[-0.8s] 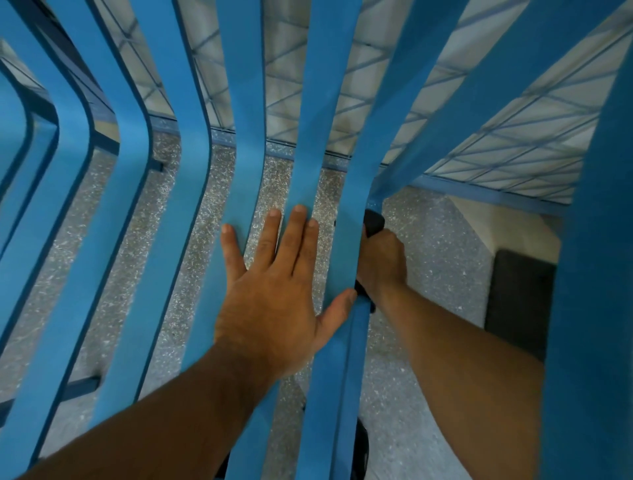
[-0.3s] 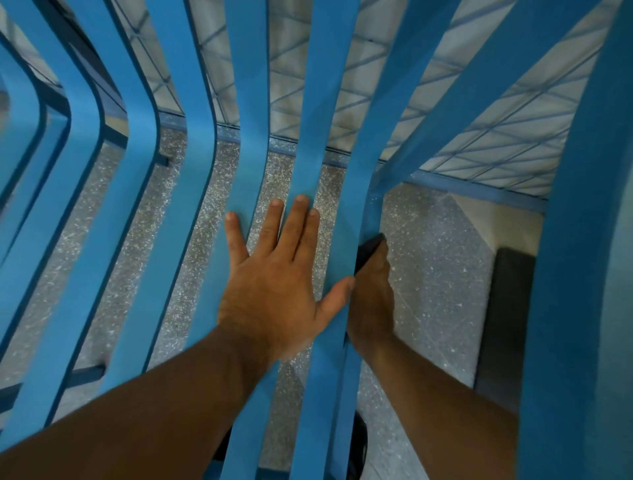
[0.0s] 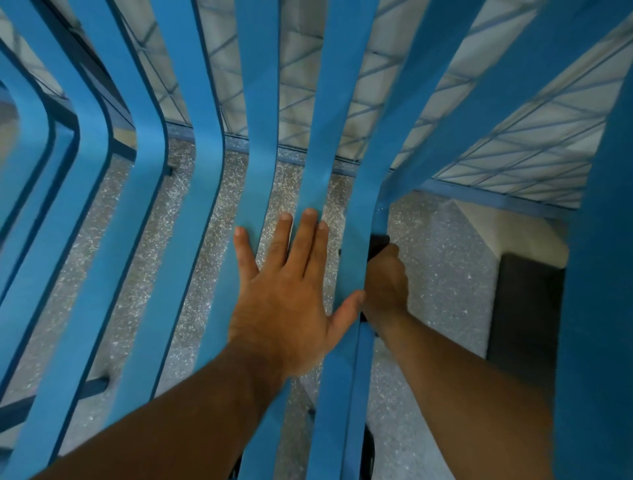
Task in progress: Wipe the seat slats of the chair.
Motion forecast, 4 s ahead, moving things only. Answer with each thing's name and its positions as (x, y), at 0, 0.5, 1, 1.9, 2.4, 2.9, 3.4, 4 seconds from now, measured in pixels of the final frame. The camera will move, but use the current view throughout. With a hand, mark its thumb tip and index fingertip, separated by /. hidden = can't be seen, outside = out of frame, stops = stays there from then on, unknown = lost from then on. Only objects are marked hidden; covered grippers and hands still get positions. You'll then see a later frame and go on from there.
dark cloth rag: (377, 248) (385, 236) (383, 210) (374, 271) (386, 206) (385, 203) (372, 273) (370, 445)
left hand: (359, 288)/(318, 226) (358, 285)/(317, 225) (358, 286)/(318, 226) (357, 288)/(316, 229) (356, 288)/(317, 229) (356, 288)/(317, 228) (359, 286)/(318, 224) (358, 318)/(328, 257)
right hand: (361, 245)/(375, 252) (345, 270)/(382, 227) (368, 198)/(377, 209) (349, 272)/(371, 259) (371, 194)/(386, 198) (371, 191)/(382, 204) (352, 270)/(373, 265) (368, 398)/(377, 399)

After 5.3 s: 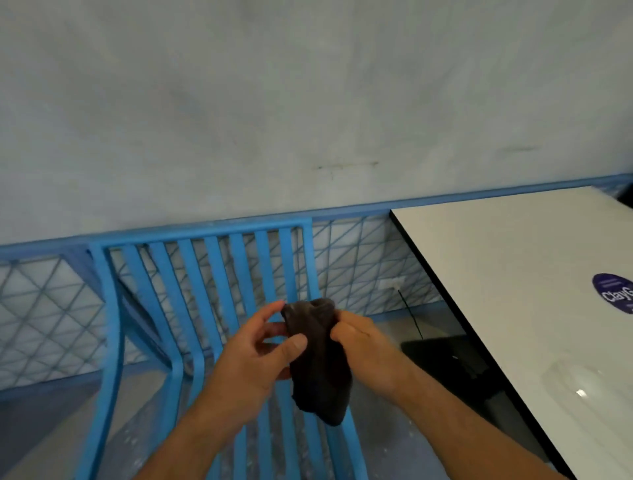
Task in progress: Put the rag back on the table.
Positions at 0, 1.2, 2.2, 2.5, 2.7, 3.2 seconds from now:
dark cloth rag: (318, 358) (545, 310) outside outside stops
left hand: (303, 339)/(288, 301) (499, 279)/(498, 291) outside (615, 369)/(618, 374) (629, 384)/(622, 385) outside/(616, 377)
right hand: (329, 330)/(308, 334) (544, 278)/(558, 267) outside (619, 397)/(603, 373) (628, 403)/(628, 390) (632, 387)/(626, 394)

